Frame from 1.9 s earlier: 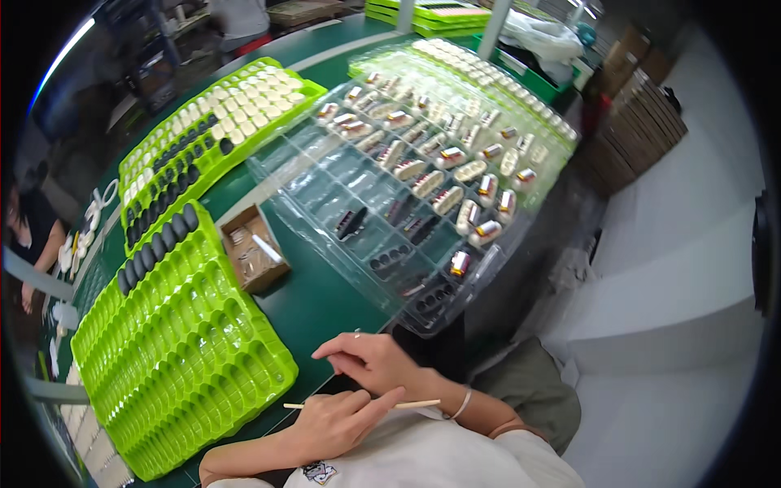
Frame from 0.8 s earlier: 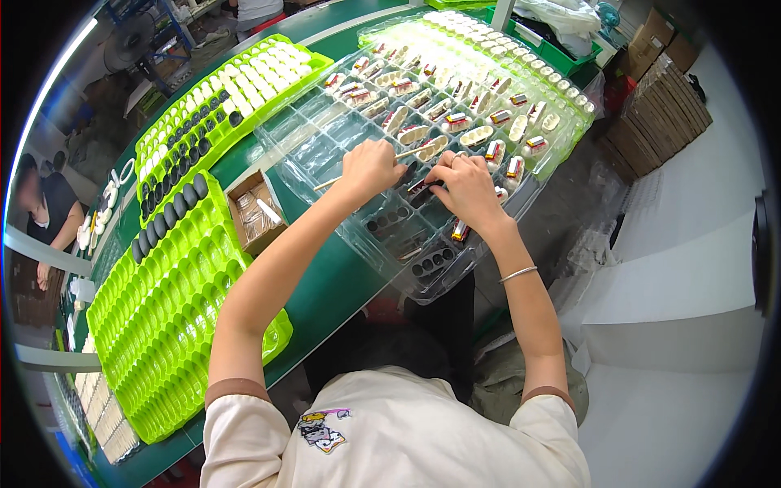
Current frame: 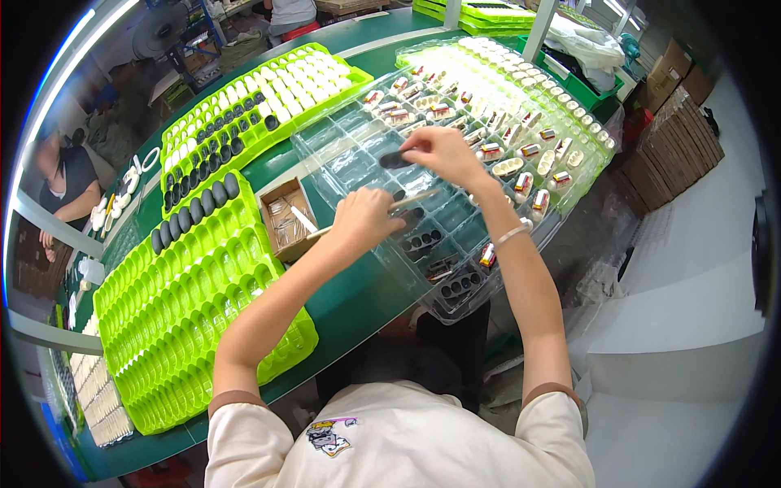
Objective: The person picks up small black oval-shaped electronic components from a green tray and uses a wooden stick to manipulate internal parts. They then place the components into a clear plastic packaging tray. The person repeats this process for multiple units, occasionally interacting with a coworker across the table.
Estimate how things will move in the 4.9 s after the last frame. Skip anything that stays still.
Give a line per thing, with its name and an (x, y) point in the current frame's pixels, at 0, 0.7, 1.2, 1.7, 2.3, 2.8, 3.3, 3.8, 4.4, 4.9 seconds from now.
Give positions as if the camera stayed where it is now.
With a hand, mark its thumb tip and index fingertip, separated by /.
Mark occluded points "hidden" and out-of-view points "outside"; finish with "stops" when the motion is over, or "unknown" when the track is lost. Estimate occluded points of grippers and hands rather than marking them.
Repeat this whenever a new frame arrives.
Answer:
wooden stick: (372, 213) (467, 244) (399, 194) (340, 155) (307, 267) (304, 285) (191, 178) (156, 200) (163, 197) (164, 203)
black oval component: (395, 160) (367, 185) stops
black oval component with battery: (487, 255) (456, 209) (433, 177) (352, 172) stops
white oval component with battery: (519, 228) (519, 228) (516, 230) (522, 223) (389, 242) (509, 212) (441, 233) (349, 274) (506, 204) (516, 223)
left hand: (399, 223)/(388, 213) (498, 259)/(479, 249) (430, 180)/(411, 179) (354, 163)/(341, 160) (333, 278)/(327, 263) (321, 303)/(316, 287) (200, 181)/(196, 184) (164, 200)/(162, 205) (170, 204)/(164, 207) (171, 209)/(167, 211)
right hand: (407, 158)/(406, 149) (520, 199)/(516, 190) (522, 235)/(517, 220) (527, 229)/(529, 217) (421, 231)/(408, 201) (526, 209)/(514, 188) (460, 227)/(449, 208) (357, 264)/(352, 261) (519, 207)/(519, 195) (523, 229)/(524, 216)

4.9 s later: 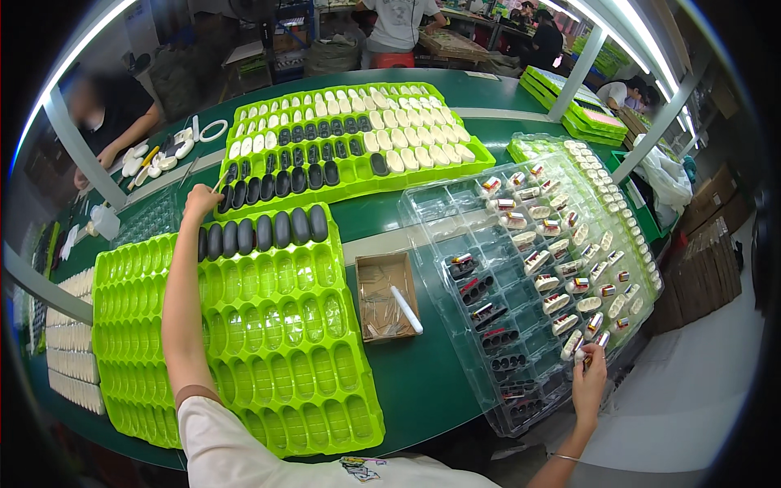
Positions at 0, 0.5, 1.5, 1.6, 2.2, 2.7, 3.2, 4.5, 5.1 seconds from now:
wooden stick: (215, 188) (214, 186) (204, 172) (205, 171) (332, 186) (334, 185) (337, 186) (343, 188) (338, 185)
left hand: (221, 199)/(215, 198) (218, 196)/(213, 196) (209, 181)/(202, 183) (211, 180)/(205, 181) (340, 194)/(339, 188) (346, 182)/(345, 179) stops
right hand: (582, 361)/(587, 351) (584, 358)/(588, 343) (602, 362)/(611, 360) (600, 360)/(607, 358) (598, 362)/(601, 354) (600, 365)/(601, 355) (599, 364)/(599, 353) (595, 378)/(586, 361) (593, 382)/(582, 365)

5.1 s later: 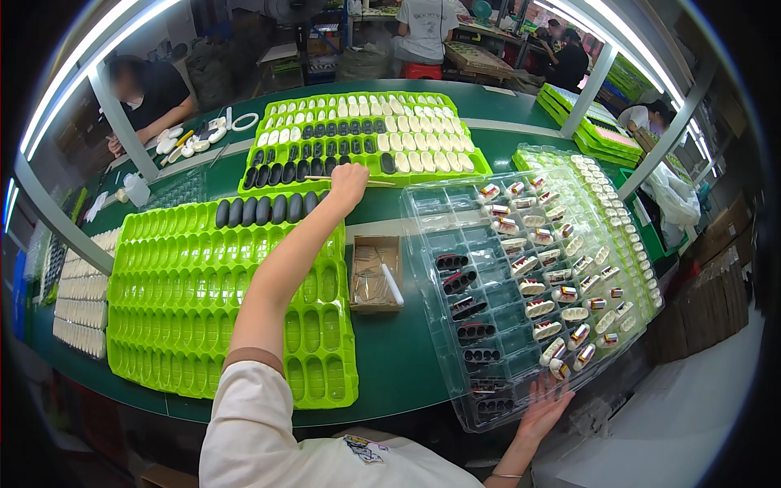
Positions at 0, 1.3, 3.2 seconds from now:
wooden stick: (350, 181) (235, 182) outside
left hand: (356, 178)/(356, 181) (245, 189)/(240, 188) unknown
right hand: (575, 394)/(566, 375) (427, 419)/(433, 411) (435, 463)/(438, 462)

